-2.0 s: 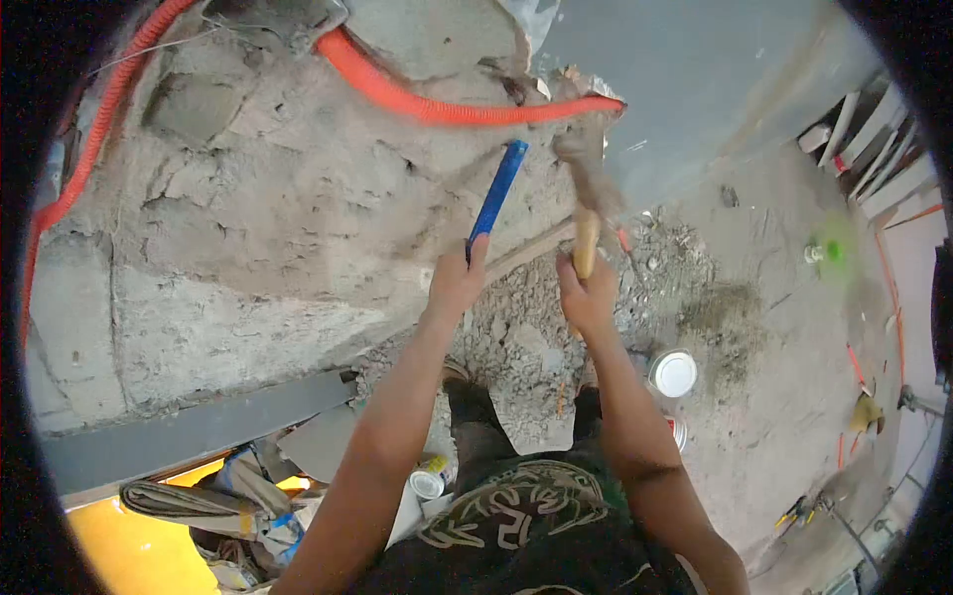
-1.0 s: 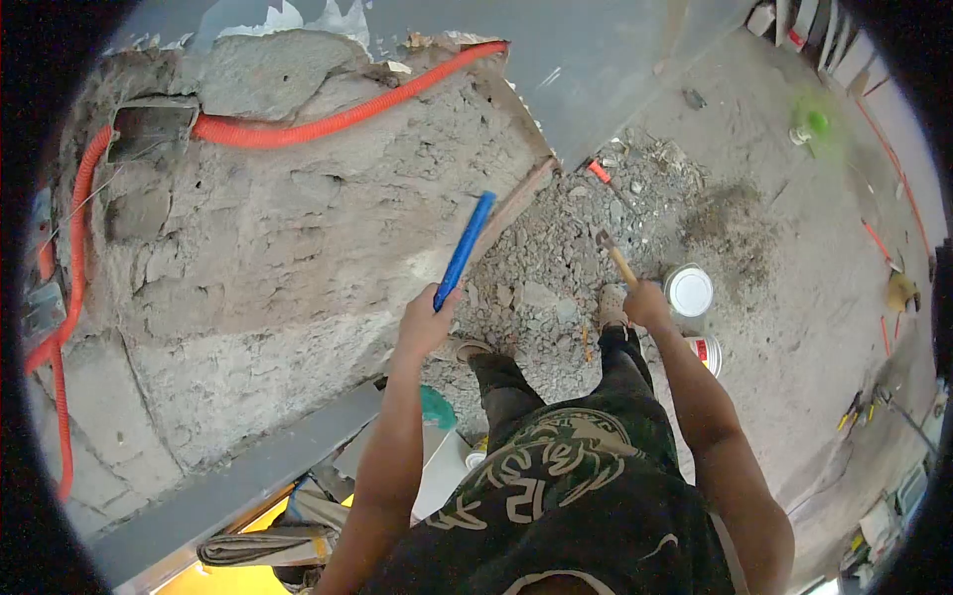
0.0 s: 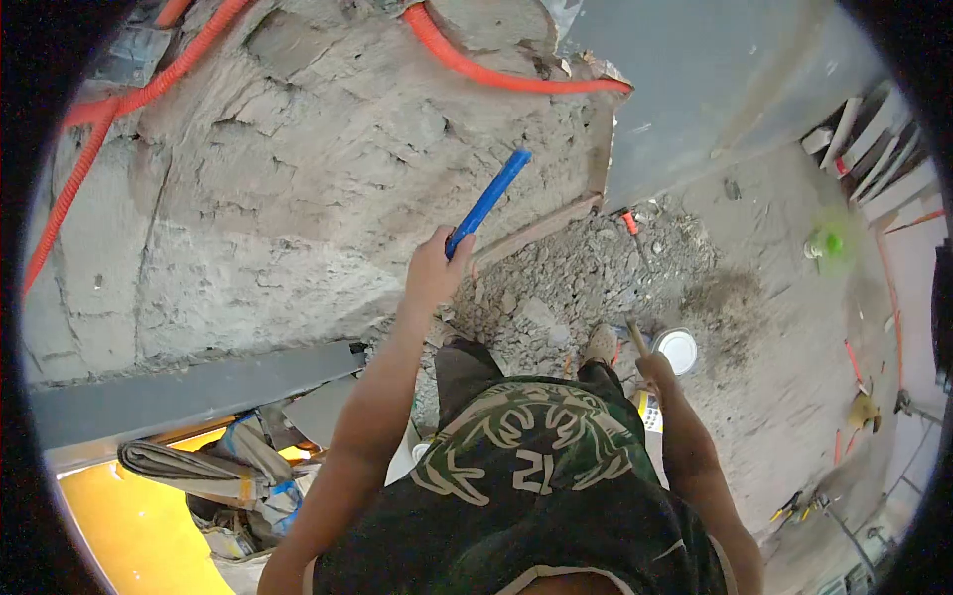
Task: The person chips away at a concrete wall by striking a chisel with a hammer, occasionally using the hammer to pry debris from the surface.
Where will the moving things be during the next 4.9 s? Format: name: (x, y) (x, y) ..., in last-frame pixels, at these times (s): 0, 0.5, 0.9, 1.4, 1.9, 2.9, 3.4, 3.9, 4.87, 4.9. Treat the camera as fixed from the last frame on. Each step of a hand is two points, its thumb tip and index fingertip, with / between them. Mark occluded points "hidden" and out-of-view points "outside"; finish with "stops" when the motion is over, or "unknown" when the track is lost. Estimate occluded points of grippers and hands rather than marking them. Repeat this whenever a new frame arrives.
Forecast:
blue metal chisel: (488, 199) (476, 174) (468, 169) (465, 170) (463, 169) (468, 161) stops
claw hammer with wooden handle: (640, 344) (686, 228) (535, 200) (638, 264) (669, 285) (683, 278) (696, 236) (662, 201) (535, 198) (543, 198)
left hand: (471, 235)/(456, 237) (456, 209)/(442, 215) (450, 201)/(439, 213) (440, 201)/(429, 212) (438, 199)/(429, 215) (437, 197)/(427, 203) (440, 193)/(431, 204) stops
right hand: (637, 357)/(644, 363) (620, 242)/(621, 256) (511, 220)/(515, 233) (571, 208)/(561, 218) (620, 242)/(605, 235) (625, 235)/(625, 243) (616, 204)/(616, 211) (598, 208)/(601, 221) (514, 218)/(519, 223) (514, 221)/(519, 226)

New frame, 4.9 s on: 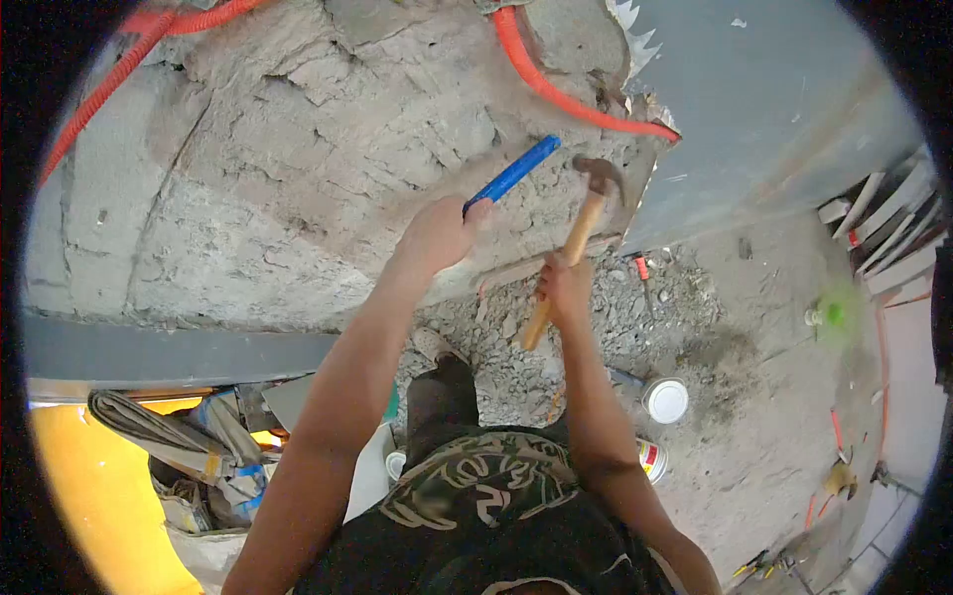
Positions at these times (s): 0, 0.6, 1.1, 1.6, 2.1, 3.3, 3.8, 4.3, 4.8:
blue metal chisel: (514, 173) (509, 174) (512, 170) (505, 171) (512, 191) (526, 189) (536, 195) (543, 192) (547, 189)
claw hammer with wooden handle: (581, 231) (578, 240) (601, 240) (667, 263) (635, 340) (729, 340) (692, 245) (668, 220) (640, 212)
left hand: (486, 199)/(462, 217) (482, 199)/(461, 213) (484, 197)/(460, 214) (478, 200)/(456, 214) (500, 239)/(486, 242) (499, 235)/(489, 236) (517, 247)/(510, 252) (531, 244)/(524, 256) (545, 245)/(543, 258)
right hand: (547, 249)/(551, 254) (543, 253)/(547, 259) (549, 239)/(553, 249) (581, 230)/(588, 235) (638, 366)/(647, 367) (650, 294)/(652, 298) (630, 239)/(629, 247) (591, 227)/(595, 241) (593, 242)/(602, 246)

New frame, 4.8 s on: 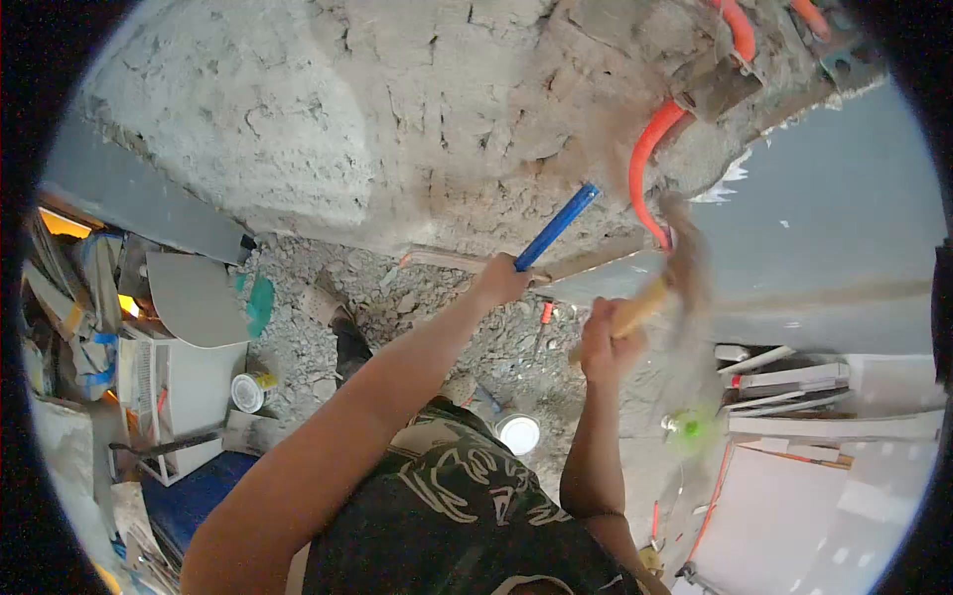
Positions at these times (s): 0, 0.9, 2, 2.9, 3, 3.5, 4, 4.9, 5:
blue metal chisel: (557, 226) (554, 231) (547, 224) (546, 223) (547, 221) (541, 218) (540, 219) (514, 211) (501, 171)
claw hammer with wooden handle: (643, 303) (589, 284) (631, 313) (586, 259) (610, 257) (574, 266) (534, 348) (499, 386) (503, 385)
left hand: (527, 269)/(515, 277) (529, 271)/(521, 283) (521, 249)/(507, 256) (527, 249)/(513, 262) (526, 250)/(511, 263) (522, 241)/(505, 249) (524, 252)/(508, 254) (520, 241)/(498, 243) (517, 216)/(498, 224)
right hand: (595, 303)/(598, 308) (566, 301)/(570, 314) (608, 337)/(579, 323) (577, 266)/(567, 286) (597, 279)/(578, 295) (559, 285)/(550, 301) (521, 355)/(519, 375) (495, 400)/(497, 410) (492, 397)/(497, 407)

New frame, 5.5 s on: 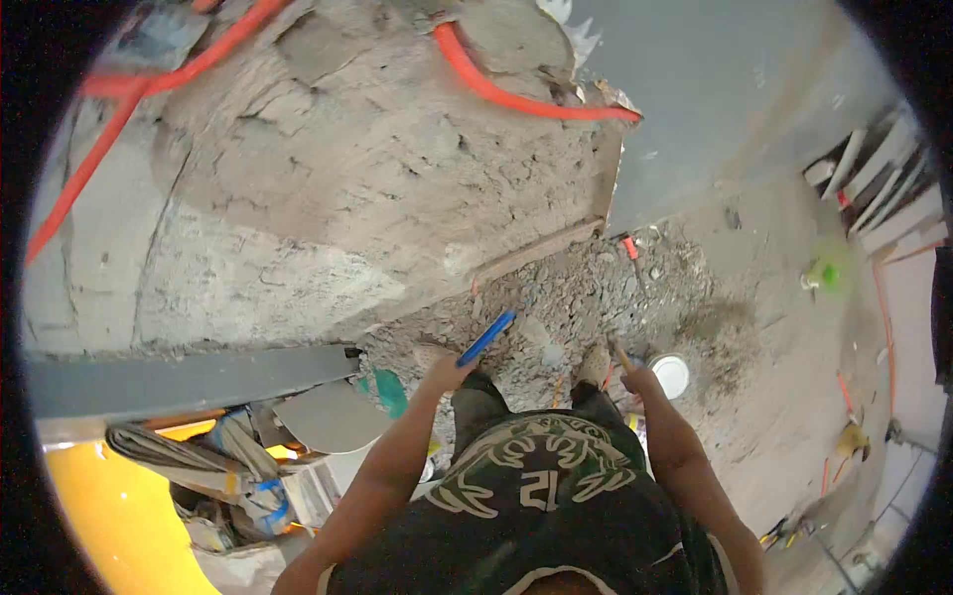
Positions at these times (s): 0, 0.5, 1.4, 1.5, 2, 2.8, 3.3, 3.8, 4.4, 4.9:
blue metal chisel: (485, 339) (460, 397) (422, 284) (410, 264) (473, 287) (439, 154) (426, 157) (417, 153) (406, 148) (417, 149)
claw hammer with wooden handle: (625, 361) (671, 393) (648, 364) (641, 363) (626, 355) (566, 238) (489, 163) (508, 153) (510, 148) (488, 142)
left hand: (476, 357)/(463, 363) (469, 411)/(462, 422) (435, 325)/(420, 322) (435, 310)/(418, 308) (476, 329)/(471, 325) (421, 198)/(420, 197) (418, 198)/(414, 209) (408, 196)/(406, 211) (396, 188)/(395, 210) (404, 188)/(411, 208)
right hand: (618, 369)/(629, 377) (673, 407)/(681, 409) (648, 374)/(662, 379) (641, 372)/(656, 376) (630, 365)/(652, 376) (558, 294)/(554, 294) (480, 201)/(504, 217) (499, 188)/(518, 209) (507, 186)/(527, 204) (491, 173)/(514, 204)

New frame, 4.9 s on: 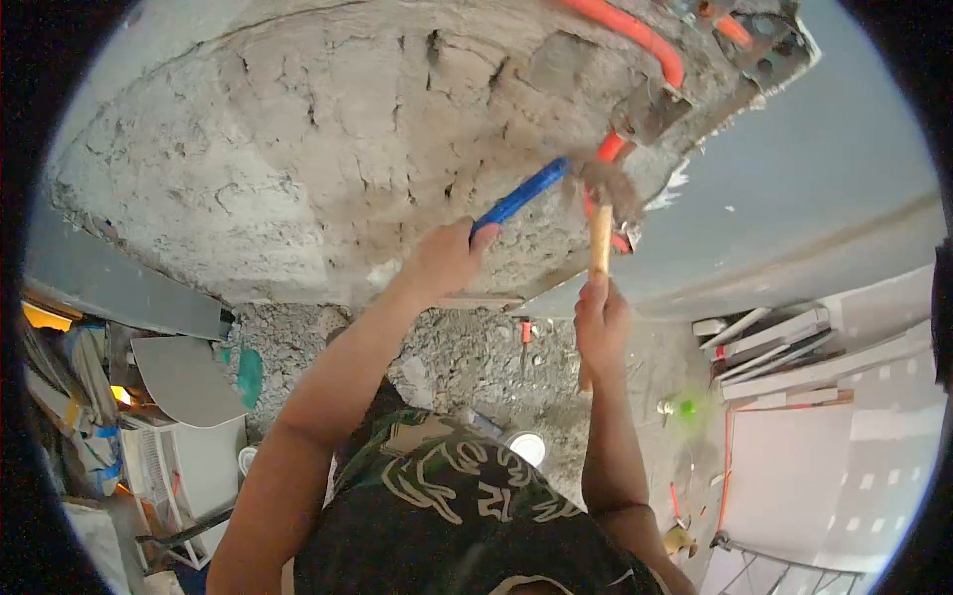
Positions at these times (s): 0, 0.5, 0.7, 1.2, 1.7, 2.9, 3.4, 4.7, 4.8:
claw hammer with wooden handle: (602, 245) (591, 228) (666, 194) (641, 206) (624, 223) (616, 206) (631, 306) (594, 269) (597, 251)
right hand: (598, 271)/(584, 294) (589, 242)/(593, 262) (652, 243)/(632, 254) (645, 240)/(626, 266) (628, 248)/(614, 271) (621, 244)/(613, 264) (640, 355)/(601, 359) (600, 289)/(588, 289) (595, 278)/(586, 288)

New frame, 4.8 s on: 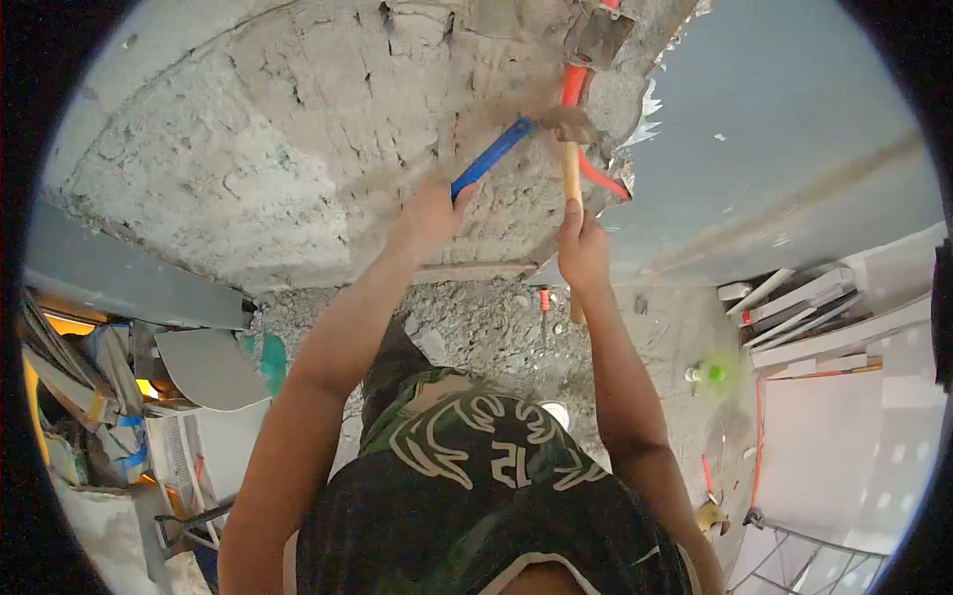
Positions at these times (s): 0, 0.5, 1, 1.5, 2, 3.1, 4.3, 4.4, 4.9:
blue metal chisel: (490, 156) (485, 155) (498, 169) (497, 168) (493, 172) (496, 171) (508, 185) (511, 176) (508, 170)
claw hammer with wooden handle: (572, 178) (543, 211) (662, 243) (607, 178) (582, 209) (580, 237) (608, 248) (606, 248) (569, 210)
left hand: (474, 181)/(449, 196) (470, 186)/(447, 197) (479, 202)/(455, 206) (464, 211)/(453, 205) (481, 213)/(469, 212) (462, 197)/(454, 187) (480, 216)/(473, 206) (484, 205)/(477, 199) (487, 209)/(480, 207)
right hand: (571, 203)/(568, 219) (547, 228)/(554, 243) (610, 249)/(584, 242) (592, 208)/(567, 222) (576, 235)/(556, 258) (583, 259)/(557, 280) (596, 270)/(572, 272) (594, 269)/(569, 272) (555, 232)/(545, 254)

